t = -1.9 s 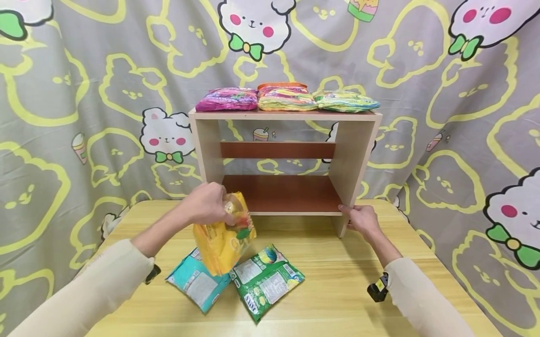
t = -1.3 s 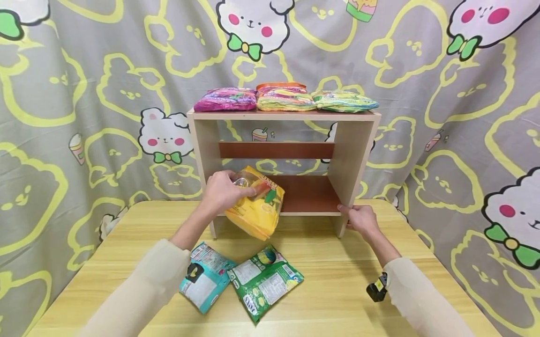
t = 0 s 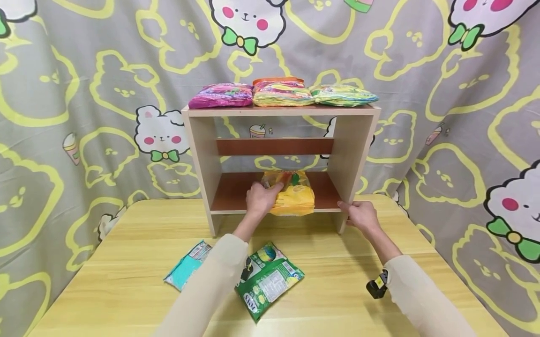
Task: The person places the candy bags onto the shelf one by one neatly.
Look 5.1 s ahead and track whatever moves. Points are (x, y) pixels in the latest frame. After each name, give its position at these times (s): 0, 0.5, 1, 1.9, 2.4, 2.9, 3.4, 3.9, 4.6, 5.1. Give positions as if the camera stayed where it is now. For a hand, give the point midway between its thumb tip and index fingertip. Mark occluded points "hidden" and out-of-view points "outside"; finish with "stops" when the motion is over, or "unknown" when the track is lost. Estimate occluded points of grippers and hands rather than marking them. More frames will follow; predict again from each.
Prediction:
yellow candy bag: (289, 193) (292, 192) (292, 192) (288, 191) (291, 190) (303, 187) (313, 182) stops
left hand: (277, 189) (275, 184) (272, 173) (306, 214) (308, 213) (317, 206) (323, 201) stops

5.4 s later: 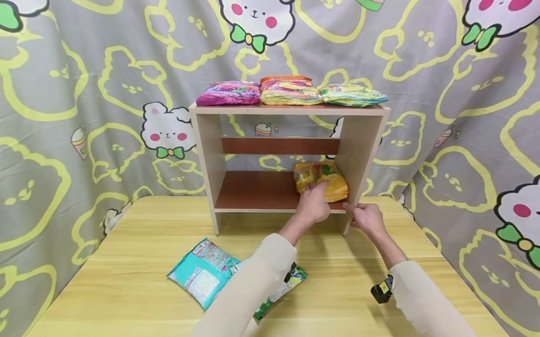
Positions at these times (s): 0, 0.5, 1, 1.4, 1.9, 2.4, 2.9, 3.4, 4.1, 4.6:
green Fox's candy bag: (285, 286) (285, 286) (285, 286) (285, 286) (266, 282) (267, 281) (268, 276) (278, 264) (293, 237) (295, 248)
left hand: (328, 192) (319, 189) (305, 208) (279, 244) (270, 257) (268, 260) (273, 256) (279, 244) (292, 229) (296, 242)

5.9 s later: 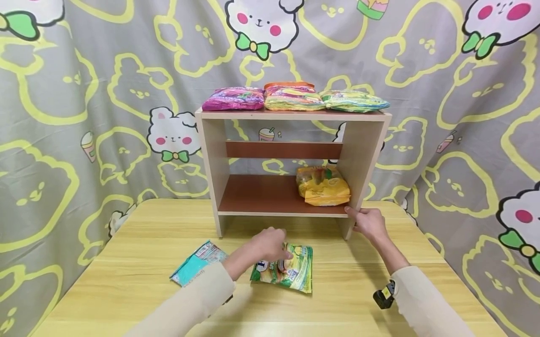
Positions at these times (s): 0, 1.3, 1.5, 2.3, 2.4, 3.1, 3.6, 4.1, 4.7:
green Fox's candy bag: (284, 267) (292, 267) (289, 266) (282, 266) (282, 266) (284, 264) (288, 261) (293, 258) (296, 248)
left hand: (288, 252) (284, 259) (284, 254) (281, 247) (279, 246) (276, 245) (283, 250) (293, 246) (297, 238)

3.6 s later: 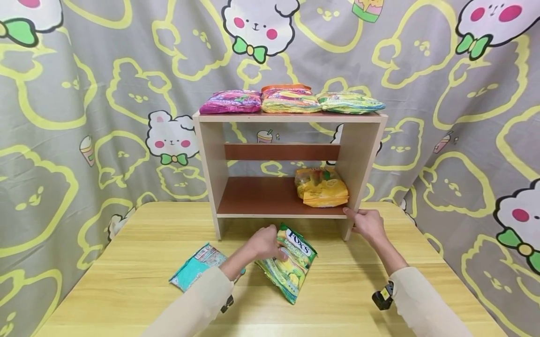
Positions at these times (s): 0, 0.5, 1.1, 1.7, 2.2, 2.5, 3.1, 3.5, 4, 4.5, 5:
green Fox's candy bag: (287, 262) (292, 259) (294, 249) (277, 199) (268, 202) (269, 200) (272, 200) (274, 200) (270, 197) (278, 191) (279, 191)
left hand: (282, 252) (292, 248) (296, 239) (270, 188) (262, 196) (260, 196) (259, 192) (275, 197) (286, 216) (294, 211) (294, 209)

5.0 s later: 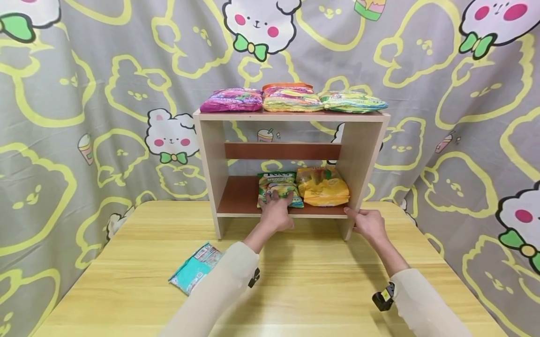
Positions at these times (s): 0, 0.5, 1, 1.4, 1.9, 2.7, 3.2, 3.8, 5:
teal Fox's candy bag: (197, 269) (197, 269) (197, 269) (197, 269) (197, 269) (197, 269) (209, 281) (212, 281) (260, 241)
left hand: (294, 209) (294, 208) (293, 207) (281, 202) (268, 194) (236, 258) (217, 267) (219, 266) (256, 239)

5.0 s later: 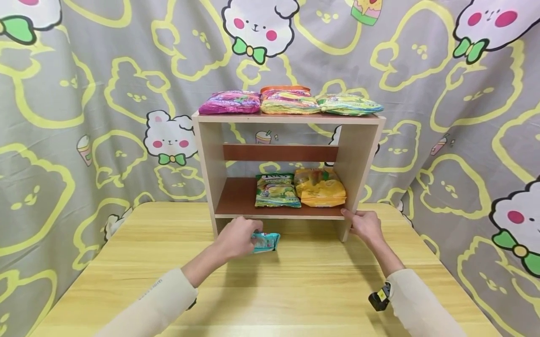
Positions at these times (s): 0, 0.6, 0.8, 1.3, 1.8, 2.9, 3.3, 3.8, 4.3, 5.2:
teal Fox's candy bag: (257, 242) (252, 271) (252, 271) (253, 270) (253, 271) (257, 268) (264, 246) (258, 199) (251, 185) (250, 193)
left hand: (253, 240) (261, 283) (262, 280) (260, 253) (256, 258) (264, 253) (266, 231) (251, 185) (245, 173) (245, 187)

